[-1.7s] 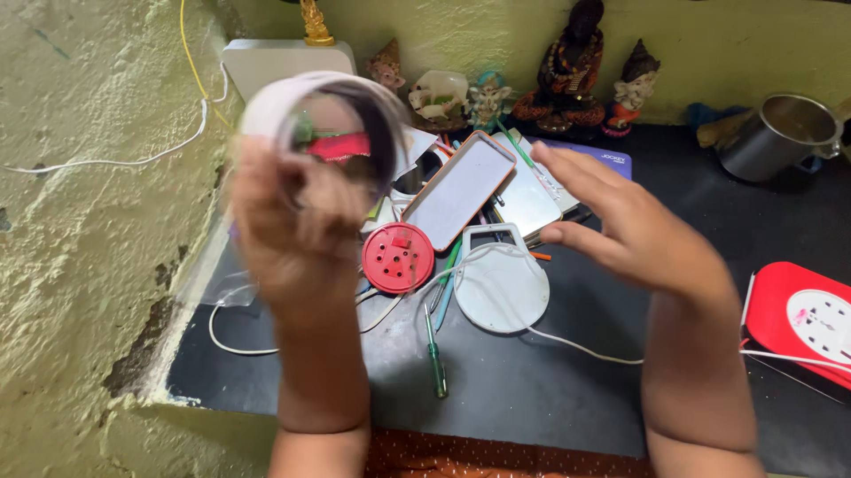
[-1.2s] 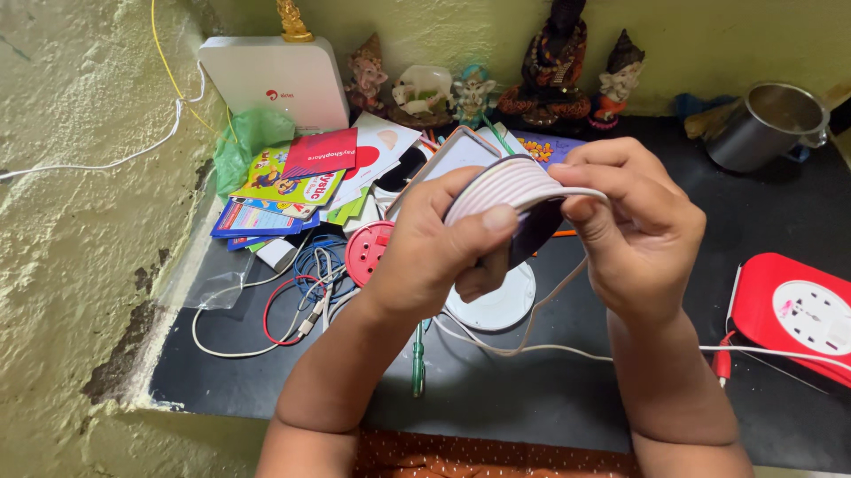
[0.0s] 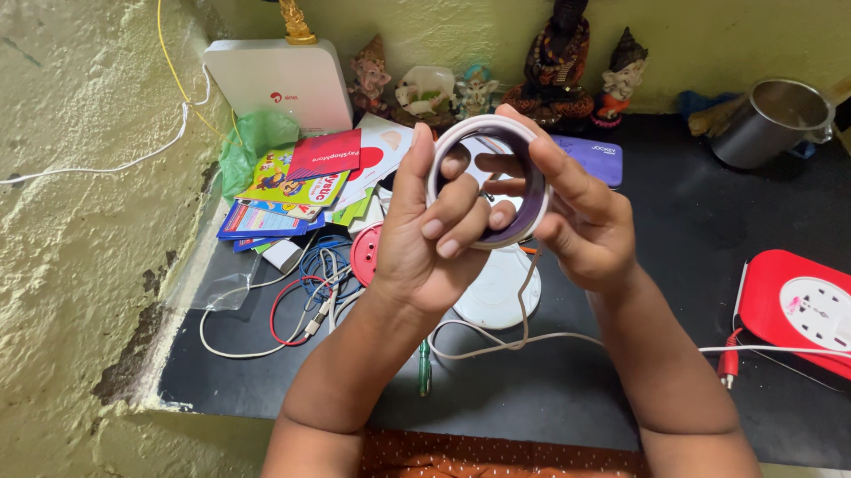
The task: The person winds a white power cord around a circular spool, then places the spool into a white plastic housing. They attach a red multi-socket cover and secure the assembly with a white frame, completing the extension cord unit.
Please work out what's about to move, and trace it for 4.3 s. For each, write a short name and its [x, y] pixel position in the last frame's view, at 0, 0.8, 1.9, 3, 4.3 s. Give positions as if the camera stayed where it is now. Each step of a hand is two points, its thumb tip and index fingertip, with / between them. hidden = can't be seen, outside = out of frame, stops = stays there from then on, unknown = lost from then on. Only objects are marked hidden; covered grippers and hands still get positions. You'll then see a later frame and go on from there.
dark purple ring spool: [489, 183] [487, 187] [549, 209] [558, 236] [539, 234]
white power cord: [512, 126] [502, 131] [542, 200] [562, 226] [548, 212]
left hand: [408, 132]/[444, 175] [388, 155]/[456, 176] [567, 271]/[565, 188] [546, 270]/[572, 239] [521, 244]/[549, 231]
right hand: [546, 230]/[538, 143] [534, 244]/[527, 150] [609, 197]/[597, 127] [668, 205]/[683, 207] [604, 193]/[612, 184]

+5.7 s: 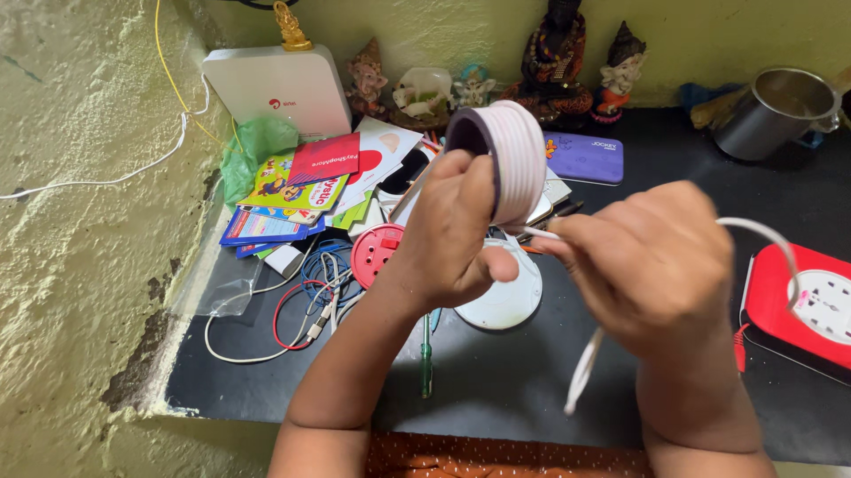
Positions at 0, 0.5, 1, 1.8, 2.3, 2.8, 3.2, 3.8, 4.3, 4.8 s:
dark purple ring spool: [492, 162] [540, 226] [482, 217] [43, 167] [348, 177] [430, 182] [437, 164] [448, 131] [509, 186] [522, 228]
white power cord: [521, 170] [570, 241] [482, 193] [254, 151] [395, 105] [436, 116] [439, 99] [454, 128] [543, 191] [549, 242]
left hand: [513, 266]/[504, 165] [558, 316]/[524, 261] [412, 233]/[487, 203] outside [227, 175]/[323, 185] [334, 147]/[398, 188] [347, 133]/[405, 156] [467, 190]/[459, 139] [547, 273]/[504, 216] [528, 307]/[501, 259]
right hand: [534, 238]/[564, 230] [582, 242]/[614, 210] [536, 189]/[545, 180] [572, 235]/[566, 232] [509, 260]/[498, 148] [490, 215]/[486, 172] [492, 211]/[485, 190] [472, 255]/[479, 241] [570, 226]/[587, 218] [594, 173]/[613, 171]

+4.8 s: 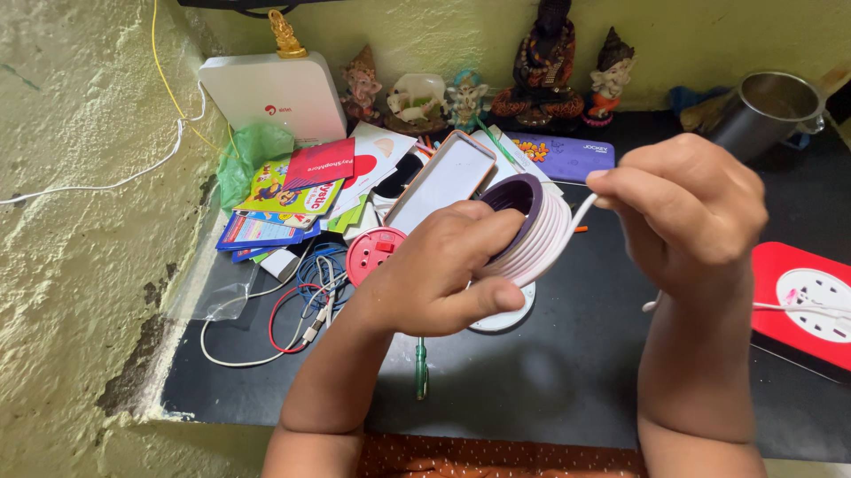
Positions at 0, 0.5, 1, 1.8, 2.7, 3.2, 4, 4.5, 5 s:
dark purple ring spool: [519, 228] [510, 239] [443, 184] [498, 173] [529, 260] [459, 205] [435, 144] [502, 186] [527, 251]
white power cord: [545, 242] [530, 252] [431, 168] [532, 176] [543, 270] [445, 180] [462, 139] [544, 186] [550, 276]
left hand: [525, 305]/[498, 259] [492, 305]/[512, 258] [403, 230]/[450, 149] [540, 290]/[497, 204] [513, 293]/[522, 294] [370, 192]/[466, 180] [449, 285]/[459, 171] [520, 324]/[502, 228] [458, 353]/[507, 291]
right hand: [588, 174]/[607, 172] [576, 178]/[589, 179] [481, 206]/[474, 184] [520, 252]/[539, 239] [582, 236]/[582, 222] [501, 216]/[492, 183] [472, 275]/[482, 260] [554, 228]/[567, 215] [565, 191]/[573, 189]

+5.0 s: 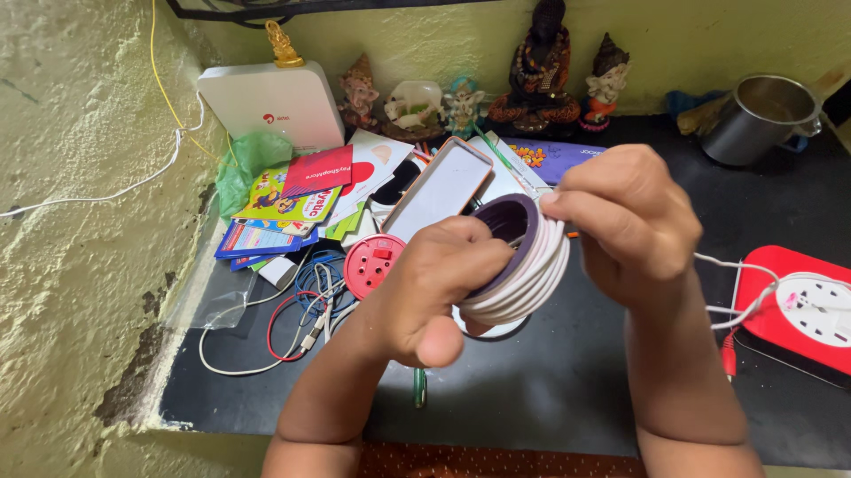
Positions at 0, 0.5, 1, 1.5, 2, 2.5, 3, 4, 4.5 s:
dark purple ring spool: [511, 255] [482, 248] [513, 246] [513, 272] [467, 208] [410, 161] [517, 221] [484, 271] [433, 276]
white power cord: [535, 279] [490, 253] [528, 253] [529, 277] [474, 202] [441, 158] [562, 227] [488, 268] [441, 272]
left hand: [439, 356]/[495, 295] [434, 273]/[486, 268] [492, 304]/[505, 278] [486, 333]/[489, 319] [442, 278]/[479, 217] [449, 338]/[442, 198] [544, 362]/[522, 262] [397, 263]/[474, 286] [335, 226]/[408, 239]
right hand: [551, 195]/[557, 192] [497, 236]/[514, 170] [518, 232]/[524, 161] [523, 237]/[510, 187] [449, 248]/[438, 220] [479, 321]/[479, 299] [560, 247]/[587, 222] [476, 247]/[493, 216] [547, 269]/[530, 230]

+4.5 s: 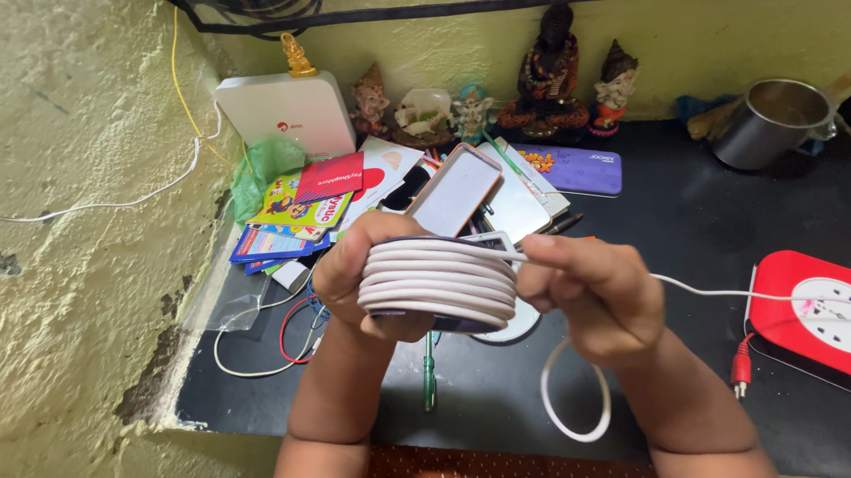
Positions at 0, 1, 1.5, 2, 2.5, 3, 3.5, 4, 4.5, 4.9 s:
dark purple ring spool: [437, 283] [341, 188] [354, 175] [467, 185] [393, 160] [304, 143] [387, 173] [420, 190] [458, 198] [477, 231]
white power cord: [445, 279] [332, 128] [367, 172] [502, 185] [430, 163] [346, 148] [422, 179] [450, 193] [494, 198] [492, 223]
left hand: [343, 235]/[413, 247] [233, 200]/[315, 226] [363, 327]/[379, 182] [531, 290]/[493, 211] [471, 216]/[414, 184] [394, 180]/[327, 141] [450, 228]/[406, 193] [472, 224]/[441, 219] [508, 224]/[463, 244] [479, 228]/[476, 260]
right hand: [549, 276]/[531, 238] [404, 287]/[402, 235] [426, 337]/[411, 275] [558, 313]/[539, 290] [667, 266]/[537, 192] [571, 241]/[575, 201] [715, 157]/[713, 139] [579, 200]/[568, 162] [602, 298]/[625, 236] [538, 235]/[523, 187]

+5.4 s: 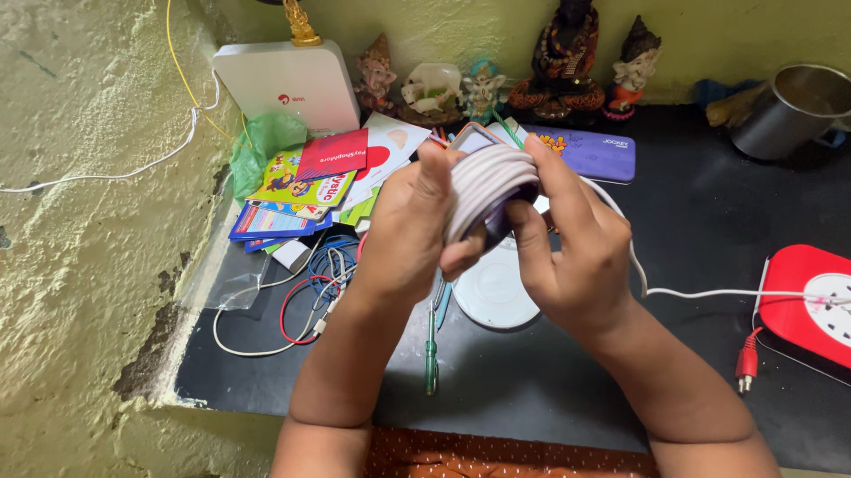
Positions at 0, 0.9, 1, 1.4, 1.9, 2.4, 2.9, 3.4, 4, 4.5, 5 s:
dark purple ring spool: [489, 199] [410, 130] [423, 124] [485, 149] [540, 224] [534, 248] [507, 181] [426, 130] [456, 121] [547, 208] [488, 213]
white power cord: [487, 178] [393, 130] [423, 124] [505, 149] [566, 242] [546, 254] [487, 124] [428, 58] [467, 119] [577, 219] [488, 212]
left hand: [421, 147]/[498, 185] [303, 166]/[407, 107] [327, 200]/[435, 109] [469, 266]/[494, 161] [494, 314]/[502, 256] [522, 311]/[512, 272] [409, 183]/[494, 179] [323, 123]/[387, 133] [467, 232]/[466, 131] [529, 303]/[526, 236] [331, 226]/[480, 233]
right hand: [516, 202]/[536, 143] [437, 277]/[442, 265] [432, 284]/[445, 275] [515, 248]/[527, 229] [571, 245]/[615, 218] [616, 250]/[581, 205] [577, 204]/[566, 153] [513, 198]/[510, 155] [481, 260]/[487, 245] [592, 206]/[632, 182] [518, 189]/[517, 174]

